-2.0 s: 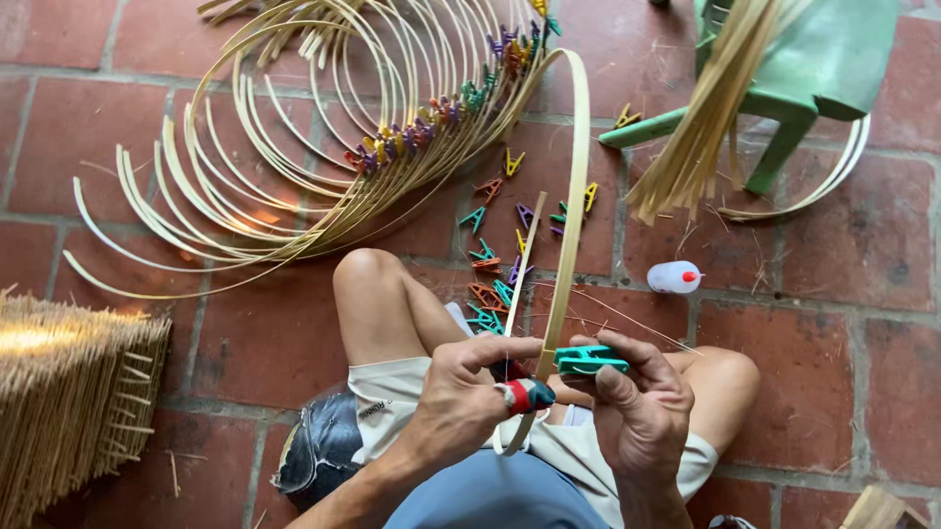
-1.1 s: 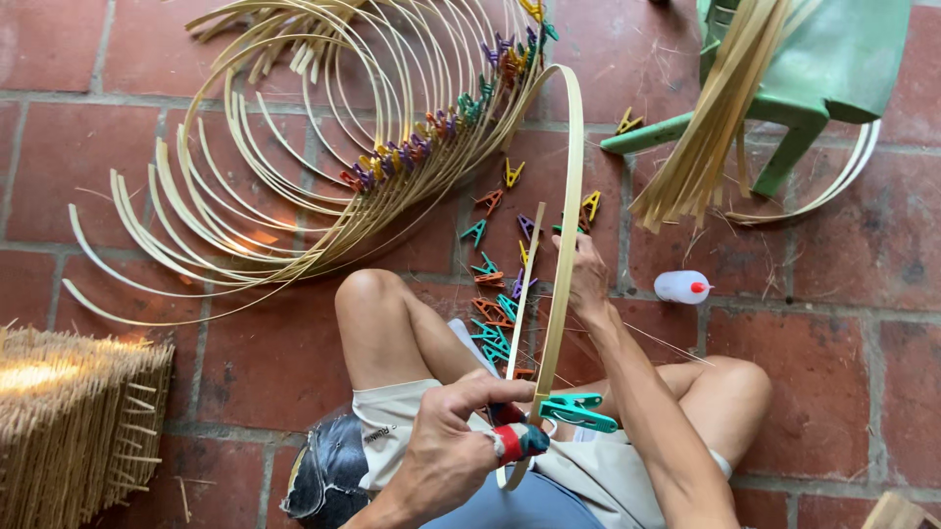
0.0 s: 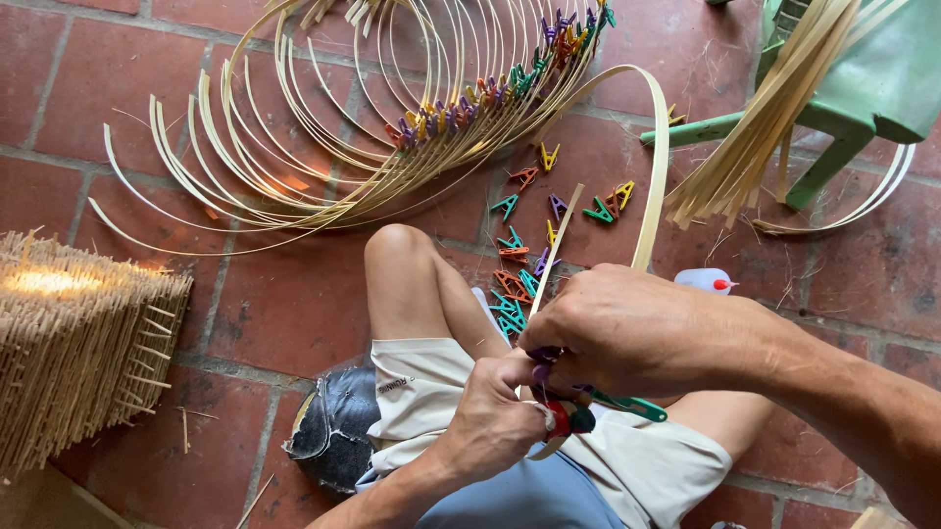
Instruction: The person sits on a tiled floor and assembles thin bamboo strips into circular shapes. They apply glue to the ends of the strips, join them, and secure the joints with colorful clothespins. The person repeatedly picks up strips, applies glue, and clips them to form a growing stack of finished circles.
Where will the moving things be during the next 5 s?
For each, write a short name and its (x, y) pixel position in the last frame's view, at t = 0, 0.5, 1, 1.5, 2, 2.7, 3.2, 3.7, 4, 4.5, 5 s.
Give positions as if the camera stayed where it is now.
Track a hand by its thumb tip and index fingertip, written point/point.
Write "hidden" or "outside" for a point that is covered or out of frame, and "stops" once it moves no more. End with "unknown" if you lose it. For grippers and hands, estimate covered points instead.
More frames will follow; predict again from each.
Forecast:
teal clothespin: (629, 403) (355, 263) outside hidden hidden hidden hidden hidden hidden hidden hidden
purple clothespin: (545, 367) (171, 225) outside (385, 147) (394, 141) stops
long joined bamboo strip: (643, 257) (499, 402) outside (341, 189) (360, 197) hidden hidden hidden hidden hidden hidden
thin bamboo strip: hidden hidden hidden hidden (757, 144) (483, 149) (551, 255) (621, 216) (615, 214) (586, 241) (555, 248)
thin bamboo strip: hidden hidden hidden hidden hidden hidden hidden hidden (767, 126) outside (679, 103)
left hand: (560, 412)/(579, 391) (181, 363)/(272, 307) (161, 2)/(159, 5) (383, 162)/(387, 158) (351, 184)/(359, 168) (477, 0)/(510, 2) (496, 96)/(531, 52) (554, 290)/(572, 256) (558, 298)/(574, 260) (583, 329)/(600, 294) (535, 312)/(543, 279)
right hand: (547, 387)/(555, 363) (663, 251)/(662, 237) (587, 346)/(589, 335) (592, 345)/(589, 337) (734, 140)/(742, 155) (557, 335)/(561, 332) (702, 185)/(714, 197) (742, 170)/(755, 167) (713, 166)/(720, 174) (928, 163)/outside (629, 183)/(632, 164)

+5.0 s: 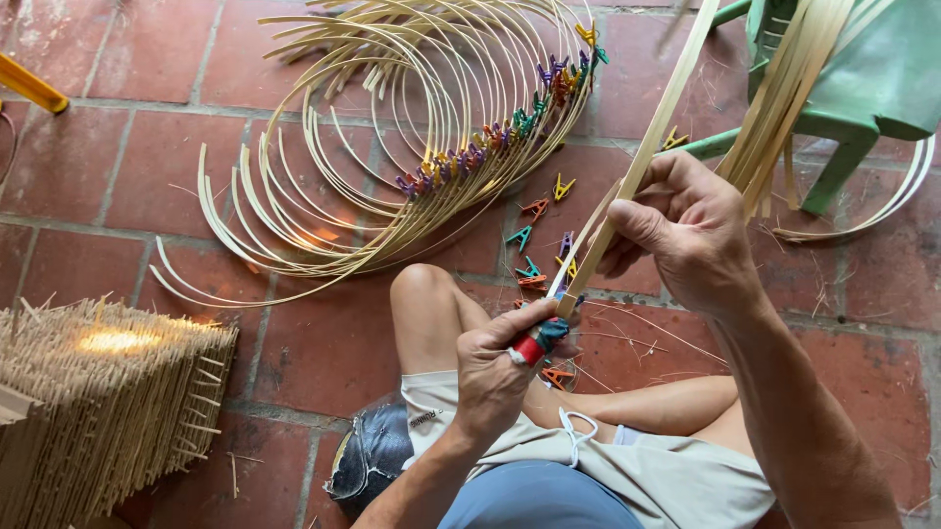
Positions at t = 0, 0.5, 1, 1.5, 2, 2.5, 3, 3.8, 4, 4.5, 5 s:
white glue bottle with red nozzle: (728, 300) (728, 300) (728, 300) (728, 300) (730, 299) (775, 390) (766, 395) (794, 396) (757, 376) (726, 302) (701, 310)
thin bamboo strip: (563, 272) (564, 272) (572, 299) (597, 323) (597, 332) (584, 345) (572, 336) (573, 336) (574, 336) (605, 327) (600, 361)
thin bamboo strip: (657, 129) (659, 133) (672, 168) (636, 206) (670, 198) (670, 229) (673, 220) (675, 220) (671, 217) (626, 211) (612, 222)
left hand: (550, 334)/(555, 302) (545, 330)/(558, 305) (587, 365)/(590, 333) (594, 405)/(601, 358) (621, 426)/(622, 374) (625, 427)/(633, 379) (634, 420)/(651, 378) (633, 421)/(650, 375) (628, 422)/(636, 375) (579, 431)/(583, 388) (568, 435)/(569, 396)
right hand: (621, 205)/(624, 188) (619, 226)/(615, 202) (611, 340)/(608, 269) (634, 368)/(634, 319) (710, 291)/(761, 281) (738, 428)/(785, 355) (760, 458)/(754, 366) (760, 480)/(740, 387) (748, 422)/(753, 354) (709, 309)/(747, 292) (571, 305)/(577, 301)

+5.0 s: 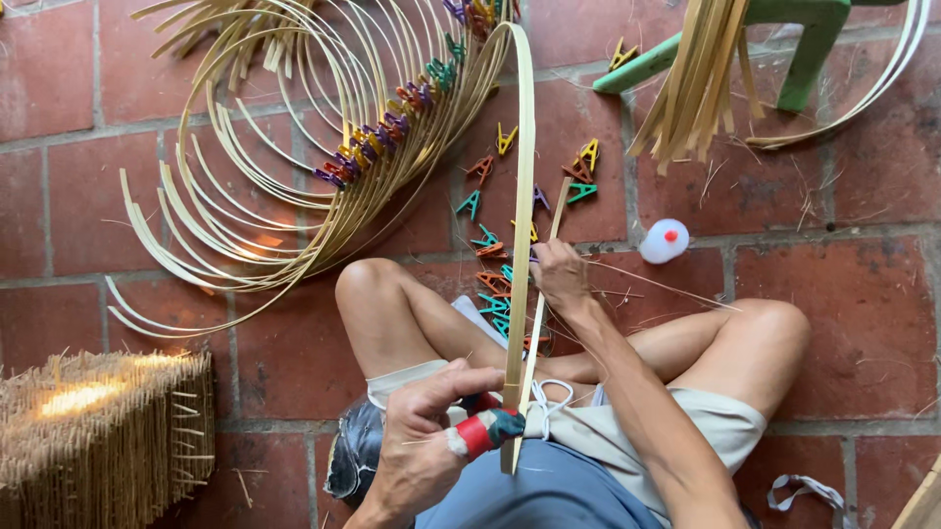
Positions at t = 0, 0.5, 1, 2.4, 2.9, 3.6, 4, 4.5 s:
purple clothespin: (534, 254) (553, 344) (515, 422) (533, 437) (442, 380) (320, 234) (290, 197) (320, 176)
yellow clothespin: (526, 229) (526, 229) (526, 229) (432, 418) (399, 350) (298, 225) (266, 185) (308, 183)
thin bamboo strip: (535, 338) (513, 328) (503, 329) (513, 242) (482, 304) outside (252, 283) hidden
thin bamboo strip: (525, 176) (542, 162) (542, 159) (558, 140) (471, 127) outside (292, 81) hidden
left hand: (506, 426)/(505, 383) (523, 421)/(524, 373) (523, 428)/(527, 379) (520, 434)/(533, 418) (440, 382)/(453, 356) outside (293, 196)/(289, 200) (291, 226)/(288, 209)
right hand: (536, 258)/(541, 253) (599, 350)/(582, 318) (591, 428)/(568, 388) (431, 416)/(432, 381) (530, 307)/(536, 206) (613, 325)/(612, 313) (608, 332)/(606, 319) (660, 102)/(684, 109)

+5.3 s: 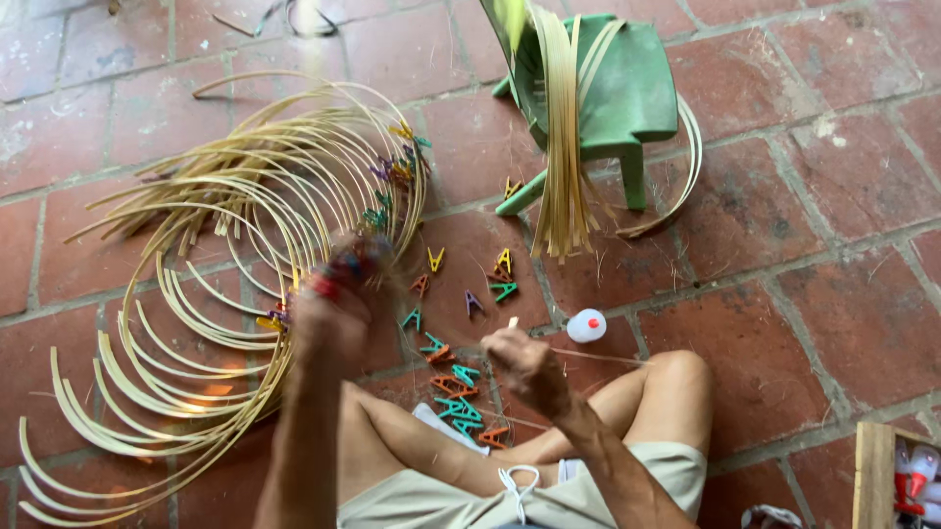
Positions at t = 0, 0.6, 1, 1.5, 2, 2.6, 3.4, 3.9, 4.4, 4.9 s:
thin bamboo strip: (419, 326) (416, 337) (467, 291) (443, 300) (434, 340) (438, 336) (458, 386) (464, 377) (462, 388) (461, 385)
thin bamboo strip: hidden (584, 208) (597, 118) (486, 170) (436, 208) (458, 204) (477, 259) (501, 266) (482, 279) (473, 256)
left hand: (309, 283)/(344, 247) (230, 285)/(254, 244) (412, 347)/(403, 308) (434, 386)/(426, 351) (431, 387)/(432, 356) (434, 383)/(435, 355) (487, 463)/(481, 416) (507, 474)/(501, 418) (503, 476)/(495, 419) (501, 466)/(492, 412)
right hand: (494, 346)/(490, 342) (583, 230)/(589, 225) (592, 215)/(595, 220) (488, 273)/(481, 254) (447, 322)/(443, 316) (453, 326)/(446, 312) (496, 426)/(484, 395) (519, 447)/(510, 402) (558, 392)/(557, 369) (567, 312)/(602, 289)

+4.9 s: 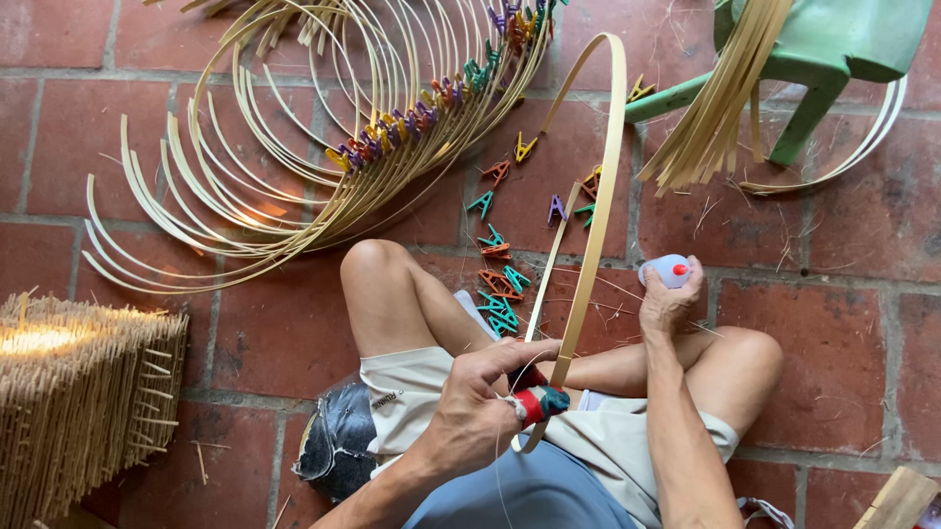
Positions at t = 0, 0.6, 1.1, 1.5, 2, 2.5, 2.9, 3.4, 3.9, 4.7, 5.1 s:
white glue bottle with red nozzle: (665, 272) (652, 290) (706, 385) (723, 403) (725, 401) (734, 347) (693, 259) stops
green clothespin: (585, 215) (585, 215) (585, 215) (585, 215) (585, 215) (585, 215) (585, 215) (595, 214) (603, 258) (597, 380) (591, 373)
thin bamboo strip: (538, 306) (529, 308) (514, 309) (515, 316) (517, 315) (520, 312) (549, 298) (534, 435) (547, 310) (533, 312) (542, 300)
thin bamboo strip: (610, 162) (627, 169) (644, 171) (659, 184) (668, 192) (648, 182) (627, 165) (613, 165) (627, 173) (640, 180) (622, 156)
left hand: (558, 404)/(564, 346) (561, 399)/(575, 344) (576, 407)/(584, 344) (583, 409)/(596, 347) (594, 408)/(606, 344) (572, 409)/(572, 340) (560, 402)/(559, 339) (551, 413)/(554, 378) (557, 402)/(560, 366) (559, 402)/(572, 360) (549, 404)/(556, 366)
right hand: (647, 260)/(697, 249) (625, 302)/(676, 265) (699, 426)/(712, 344) (732, 427)/(720, 360) (747, 465)/(717, 355) (716, 379)/(745, 291) (677, 262)/(715, 242) (590, 232)/(592, 214) (589, 261)/(591, 254) (633, 414)/(615, 380) (559, 235)/(547, 230)

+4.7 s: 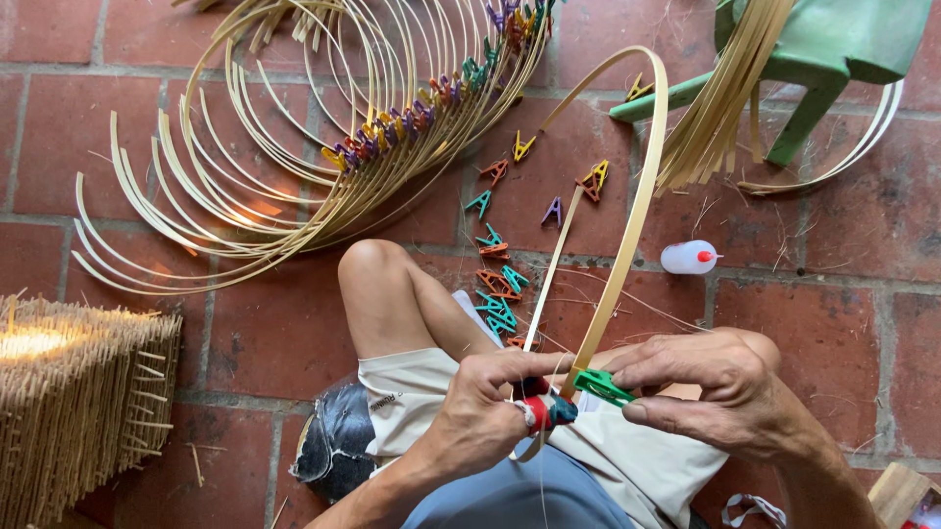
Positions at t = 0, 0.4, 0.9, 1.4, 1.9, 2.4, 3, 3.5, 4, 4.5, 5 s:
green clothespin: (604, 388) (600, 378) (599, 377) (616, 424) (544, 352) (404, 234) (327, 169) (341, 177) stops
purple clothespin: (553, 212) (552, 211) (608, 229) (546, 397) (471, 323) (369, 220) (304, 155) (321, 165) stops
thin bamboo strip: (537, 316) (545, 304) (526, 307) (541, 279) (546, 299) outside (269, 239) hidden hidden hidden hidden
thin bamboo strip: (645, 184) (627, 158) (644, 153) (676, 184) (570, 140) (174, 91) (331, 80) hidden hidden hidden hidden
thin bamboo strip: hidden hidden hidden hidden hidden hidden hidden (722, 121) (767, 10) (378, 209) (573, 228)
left hand: (564, 408)/(576, 364) (553, 409)/(559, 371) (558, 406)/(561, 389) (547, 432)/(580, 411) (507, 365)/(515, 339) outside (319, 179)/(320, 177) (273, 193)/(282, 187) (427, 229)/(439, 217) outside (476, 315)/(487, 257)
right hand: (638, 420)/(620, 386) (559, 235)/(547, 230) (615, 221)/(618, 212) (506, 397)/(509, 351) (588, 310)/(612, 226) (614, 334)/(614, 324) (613, 344)/(612, 334) (693, 142)/(705, 146) (689, 169)/(681, 176) (582, 290)/(582, 285) (685, 141)/(693, 156)

